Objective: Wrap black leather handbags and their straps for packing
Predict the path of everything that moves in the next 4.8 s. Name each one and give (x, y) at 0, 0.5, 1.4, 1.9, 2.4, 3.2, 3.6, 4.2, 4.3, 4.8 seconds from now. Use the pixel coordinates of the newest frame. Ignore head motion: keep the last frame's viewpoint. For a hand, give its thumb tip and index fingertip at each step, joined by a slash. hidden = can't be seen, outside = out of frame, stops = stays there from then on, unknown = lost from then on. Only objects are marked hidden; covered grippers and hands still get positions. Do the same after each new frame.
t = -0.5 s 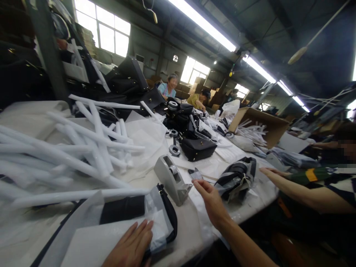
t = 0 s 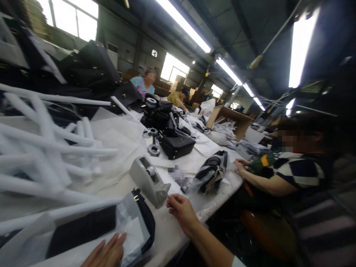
black handbag in white wrapping: (83, 241) (83, 241) (83, 241) (83, 241) (83, 241) (83, 241) (74, 257) (82, 258) (81, 259) (83, 252)
piece of clear tape: (166, 193) (173, 208) hidden hidden hidden hidden hidden hidden hidden hidden
right hand: (170, 195)/(169, 200) (176, 212)/(173, 216) (122, 227)/(126, 218) (118, 219)/(127, 205) (126, 194)/(125, 193) (131, 231)/(120, 225) (139, 255)/(124, 246) (143, 243)/(127, 240) (136, 266)/(118, 251) outside

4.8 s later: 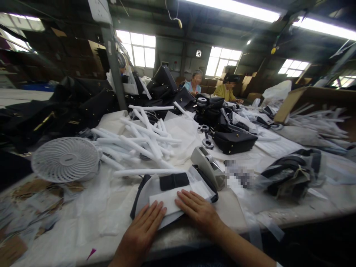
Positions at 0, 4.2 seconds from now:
black handbag in white wrapping: (174, 196) (179, 186)
right hand: (185, 211)/(176, 202) (265, 204)/(259, 202)

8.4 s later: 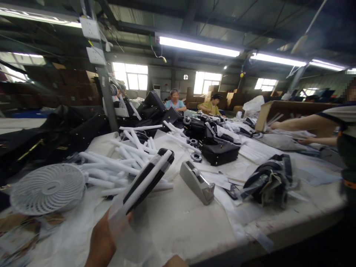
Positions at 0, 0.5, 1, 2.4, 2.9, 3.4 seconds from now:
black handbag in white wrapping: (142, 187) (142, 183) (142, 180) (134, 185) (130, 190) (155, 205)
translucent white paper strip: hidden (150, 225) hidden hidden (144, 233) (164, 251)

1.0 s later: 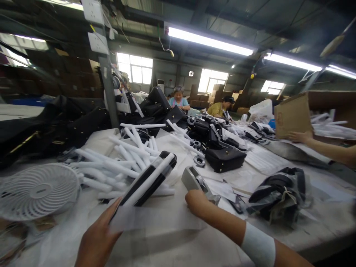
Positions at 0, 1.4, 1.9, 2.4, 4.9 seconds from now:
black handbag in white wrapping: (145, 187) (135, 191) (131, 196) (157, 216) (170, 225)
translucent white paper strip: hidden hidden (144, 246) outside (138, 197)
left hand: (123, 214)/(122, 207) (115, 221)/(111, 202) (108, 229)/(104, 213) (125, 250)/(136, 230) unknown

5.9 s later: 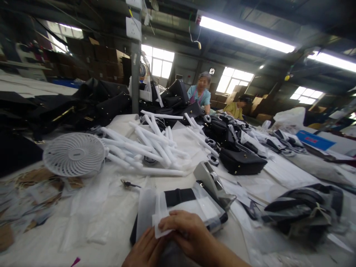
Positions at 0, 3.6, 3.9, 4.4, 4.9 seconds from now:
translucent white paper strip: (161, 211) (165, 226) (166, 234) (168, 249) (169, 259)
left hand: (153, 248)/(166, 238) (144, 251)/(164, 233) (147, 250)/(164, 233) (153, 255)/(165, 231) (155, 262)/(169, 236)
right hand: (170, 235)/(159, 234) (160, 201)/(154, 194) outside/(166, 245) (176, 248)/(169, 245) (175, 251)/(170, 239)

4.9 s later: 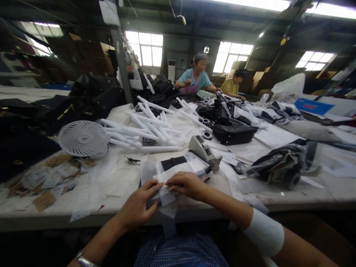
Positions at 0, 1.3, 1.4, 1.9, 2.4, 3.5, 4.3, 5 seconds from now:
translucent white paper strip: (166, 196) (167, 201) (167, 200) (167, 201) (165, 192) (167, 208) (166, 212) (163, 201)
left hand: (156, 199)/(165, 184) (161, 190)/(161, 180) (158, 189)/(161, 180) (154, 191)/(162, 180) (155, 192)/(164, 185) (159, 198)/(163, 193) stops
right hand: (170, 190)/(166, 185) (163, 185)/(164, 183) (164, 185)/(164, 184) (165, 186)/(163, 183) (170, 189)/(168, 188) (173, 219)/(171, 211) (175, 237)/(166, 229) (170, 216)/(165, 214)

